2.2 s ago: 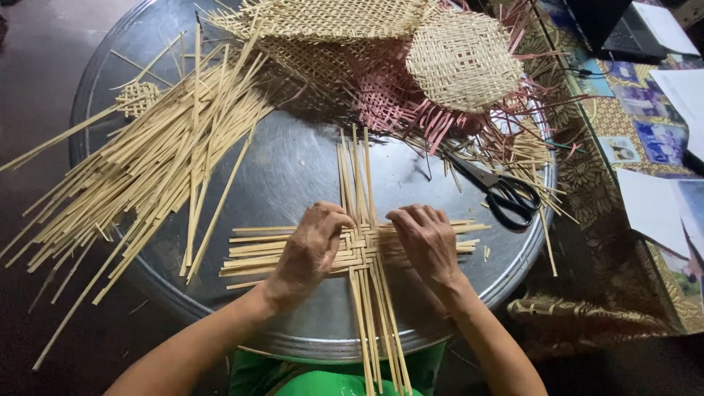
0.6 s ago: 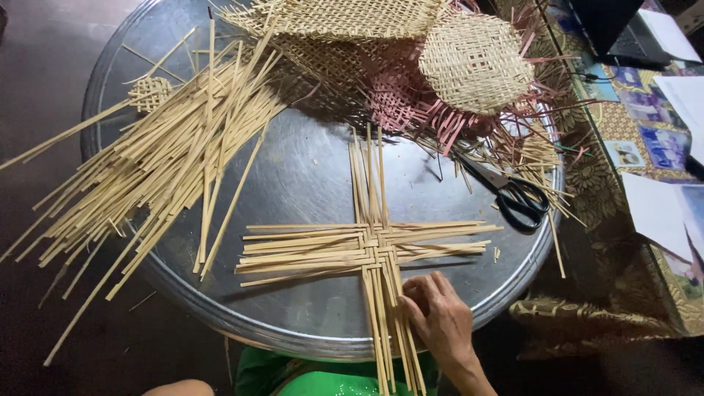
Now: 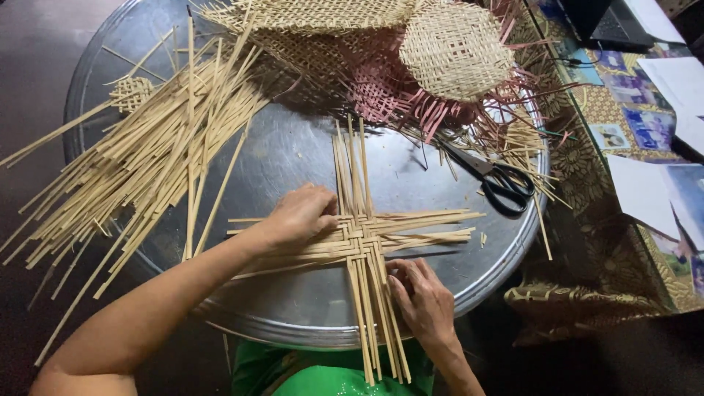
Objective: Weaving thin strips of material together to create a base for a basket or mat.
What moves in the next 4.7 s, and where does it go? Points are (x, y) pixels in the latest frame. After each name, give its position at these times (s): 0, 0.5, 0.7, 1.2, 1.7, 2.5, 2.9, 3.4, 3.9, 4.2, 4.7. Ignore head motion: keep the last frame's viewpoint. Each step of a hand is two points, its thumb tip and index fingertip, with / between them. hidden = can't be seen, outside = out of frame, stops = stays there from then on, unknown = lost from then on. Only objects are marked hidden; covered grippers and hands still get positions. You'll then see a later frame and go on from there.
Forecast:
cross-shaped woven strip base: (359, 235) (376, 232) (381, 230) (366, 232) (371, 234) (355, 234) (357, 228) (356, 235) stops
left hand: (335, 222)/(330, 218) (351, 211)/(345, 209) (350, 213)/(349, 209) (337, 220)/(339, 218) (345, 217)/(346, 219) (338, 278)/(337, 256) (353, 307)/(367, 273) (364, 328)/(395, 291) (368, 325)/(396, 288) (371, 330)/(397, 291) (368, 332)/(399, 288)
right hand: (392, 279)/(390, 267) (407, 288)/(397, 264) (411, 278)/(403, 250) (405, 279)/(396, 250) (406, 286)/(400, 255) (395, 217)/(383, 202) (397, 214)/(382, 203) (379, 233)/(361, 210) (393, 225)/(372, 207) stops

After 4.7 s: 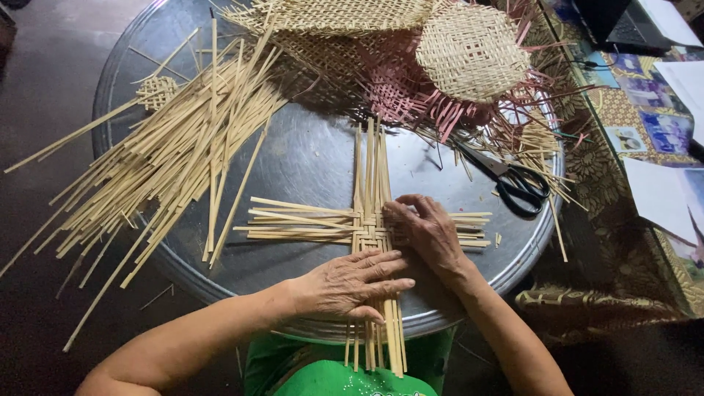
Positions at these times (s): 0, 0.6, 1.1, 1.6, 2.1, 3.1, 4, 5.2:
single thin tan strip: hidden hidden hidden hidden hidden hidden (158, 213) (383, 138)
left hand: (381, 322)/(411, 281) (364, 245)/(371, 225) (363, 244)/(373, 222) (362, 245)/(374, 220) (310, 208)/(302, 194) (190, 143)/(188, 140) (249, 125)/(270, 116) (199, 149)/(199, 148)
right hand: (401, 220)/(389, 202) (368, 196)/(373, 186) (367, 196)/(373, 194) (366, 197)/(374, 196) (390, 181)/(393, 158) (392, 186)/(389, 162) (403, 178)/(403, 154) (421, 169)/(413, 168)

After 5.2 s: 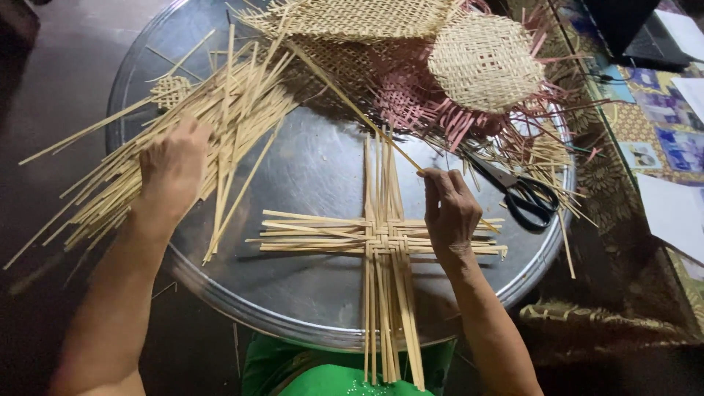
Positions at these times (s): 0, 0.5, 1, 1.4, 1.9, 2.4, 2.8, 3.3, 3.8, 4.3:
single thin tan strip: (391, 143) (420, 147) (415, 153) (417, 153) (417, 149) (425, 153) (418, 156) (410, 159) (406, 163) (406, 165)
left hand: (208, 147)/(209, 146) (358, 183)/(358, 159) (368, 169)/(354, 153) (389, 155)/(383, 144) (404, 151)/(390, 136) (393, 159)/(390, 150) (392, 154)/(391, 145) (392, 149)/(392, 141) (392, 158)/(388, 144) (392, 161)/(387, 144)
right hand: (427, 175)/(419, 174) (436, 173)/(424, 167) (432, 179)/(418, 174) (432, 179)/(422, 175) (437, 177)/(427, 172) (440, 175)/(429, 170) (422, 173)/(417, 167) (397, 176)/(398, 173) (395, 187)/(397, 183) (393, 190)/(396, 185)

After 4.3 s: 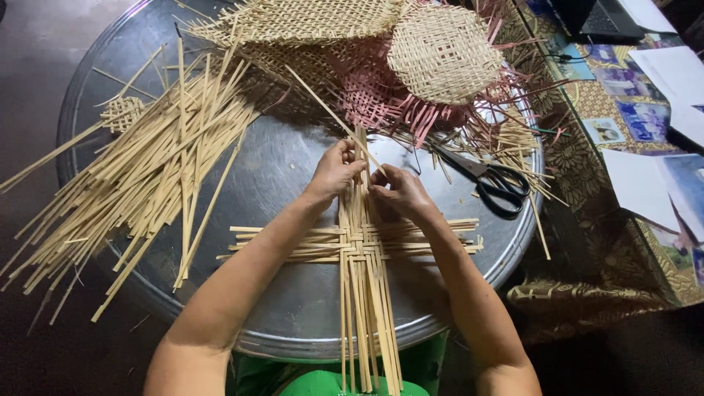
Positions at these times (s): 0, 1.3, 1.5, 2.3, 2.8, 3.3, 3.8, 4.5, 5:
single thin tan strip: (377, 165) (386, 184) (385, 184) (388, 182) (384, 185) (382, 189) (382, 195) stops
left hand: (363, 163)/(357, 146) (348, 168)/(341, 163) (350, 184)/(336, 165) (346, 181)/(340, 177) (343, 177)/(339, 174) (344, 178)/(340, 176) (344, 180)/(341, 174) (343, 180)/(340, 169) (343, 182)/(334, 153)
right hand: (367, 192)/(370, 186) (396, 184)/(400, 183) (400, 186)/(400, 189) (399, 188)/(397, 190) (397, 188)/(396, 191) (404, 190)/(397, 193) (397, 192)/(394, 194) (386, 187)/(383, 184) (353, 209)/(351, 206)

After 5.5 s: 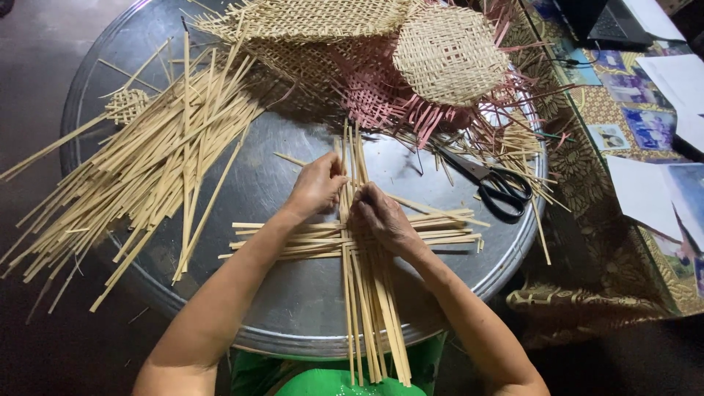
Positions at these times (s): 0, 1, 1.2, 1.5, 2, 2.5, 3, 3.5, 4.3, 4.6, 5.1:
cross-shaped woven strip base: (361, 238) (361, 245) (360, 246) (360, 249) (358, 248) (355, 244) (356, 244) (356, 244) (355, 243) (356, 245) (342, 235)
left hand: (345, 178)/(341, 174) (355, 193)/(350, 198) (352, 202)/(350, 208) (356, 218)/(352, 224) (354, 234)/(354, 240) (331, 238)/(330, 245) (316, 234)/(314, 240) (305, 216)/(302, 217) (301, 255)/(311, 259) (355, 315)/(364, 303) (319, 293)/(335, 282)
right hand: (359, 205)/(354, 201) (358, 184)/(350, 183) (348, 204)/(337, 201) (339, 209)/(330, 216) (334, 225)/(320, 228) (329, 220)/(325, 222) (330, 223)/(332, 219) (332, 222)/(331, 223) (333, 221)/(326, 222) (342, 212)/(331, 215) (369, 202)/(364, 193)

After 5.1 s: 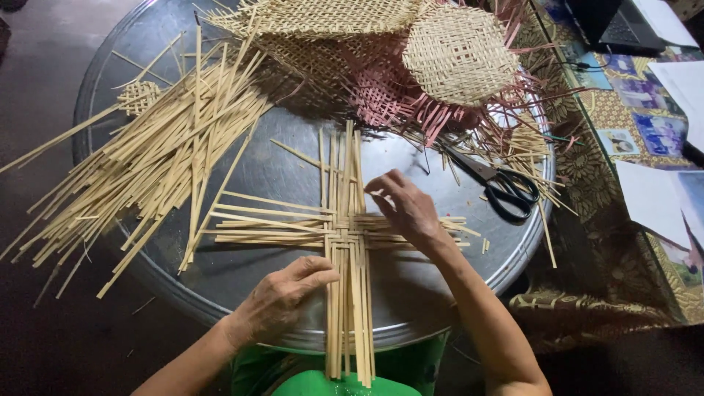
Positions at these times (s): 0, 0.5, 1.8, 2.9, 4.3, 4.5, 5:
single thin tan strip: (372, 188) (369, 193) (428, 237) (407, 213) stops
left hand: (320, 287)/(337, 276) (336, 277)/(333, 251) (318, 227)/(326, 221) (344, 224)/(346, 206) (342, 226)/(342, 211) (343, 228)/(342, 214) (339, 201)/(347, 191)
right hand: (374, 199)/(368, 190) (385, 202)/(387, 198) (425, 247)/(429, 233) (374, 217)/(362, 201) (374, 210)/(360, 198) (370, 202)/(359, 191) (355, 194)/(345, 174)

